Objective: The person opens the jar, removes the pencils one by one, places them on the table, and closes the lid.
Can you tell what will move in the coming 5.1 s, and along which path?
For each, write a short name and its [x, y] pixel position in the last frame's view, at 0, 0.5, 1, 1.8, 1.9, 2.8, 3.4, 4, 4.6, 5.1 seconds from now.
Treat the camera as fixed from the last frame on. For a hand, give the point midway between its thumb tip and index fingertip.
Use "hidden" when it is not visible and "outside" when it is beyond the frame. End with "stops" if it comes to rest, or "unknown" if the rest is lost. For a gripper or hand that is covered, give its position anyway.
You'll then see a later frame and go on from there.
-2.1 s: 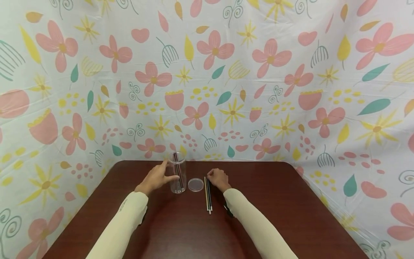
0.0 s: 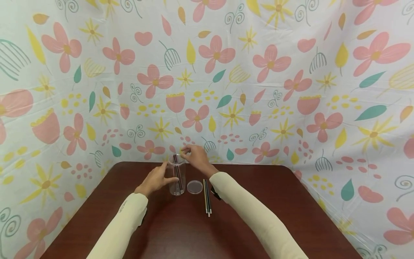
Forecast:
red pencil: [178, 173] [178, 173] [178, 173] [181, 162] [182, 160] [186, 142] [203, 147] [215, 176] [213, 188] [212, 194]
right hand: [187, 153] [183, 154] [183, 157] [187, 143] [188, 141] [195, 120] [209, 124] [221, 153] [221, 167] [219, 174]

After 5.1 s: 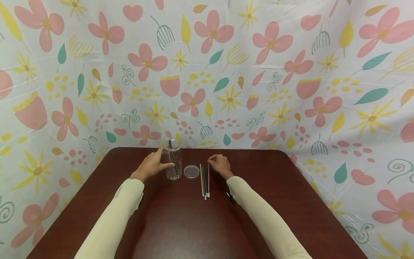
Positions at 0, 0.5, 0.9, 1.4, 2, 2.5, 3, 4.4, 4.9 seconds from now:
black pencil: [173, 159] [173, 159] [173, 159] [173, 159] [173, 159] [173, 159] [173, 159] [175, 148] [177, 135]
right hand: [215, 160] [213, 165] [211, 165] [209, 157] [201, 145] [188, 137] [178, 139] [182, 127] [185, 116]

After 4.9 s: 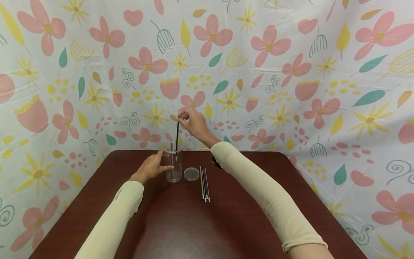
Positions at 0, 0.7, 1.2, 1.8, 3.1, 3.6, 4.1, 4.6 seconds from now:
black pencil: [177, 137] [182, 127] [191, 127] [207, 150] [210, 179] [208, 183] stops
right hand: [185, 118] [191, 103] [199, 103] [215, 128] [215, 159] [212, 165] stops

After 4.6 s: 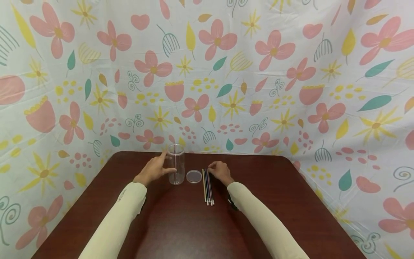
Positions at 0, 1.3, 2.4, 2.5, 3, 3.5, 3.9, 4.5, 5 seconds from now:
pink pencil: [175, 164] [175, 164] [175, 164] [176, 161] [180, 150] [184, 142] [187, 132] [202, 133] [213, 159]
right hand: [215, 168] [183, 144] [183, 143] [184, 141] [189, 128] [194, 122] [199, 112] [212, 110] [221, 137]

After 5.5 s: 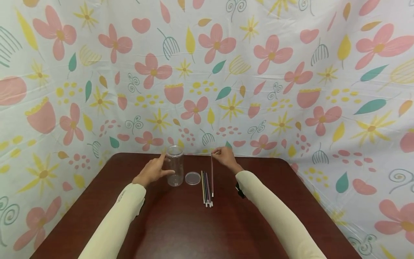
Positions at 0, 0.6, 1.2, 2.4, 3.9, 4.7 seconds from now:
pink pencil: [212, 175] [212, 185] [211, 189] stops
clear round plastic lid: [193, 178] [193, 178] [193, 178] [192, 178] [195, 184] [185, 204]
right hand: [219, 155] [217, 165] [215, 171] [198, 175] [190, 148] [186, 199]

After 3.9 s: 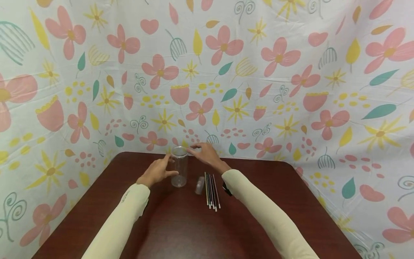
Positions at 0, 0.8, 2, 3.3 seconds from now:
clear round plastic lid: [200, 186] [189, 205] [182, 152] [179, 151]
right hand: [195, 149] [190, 201] [186, 153] [186, 151]

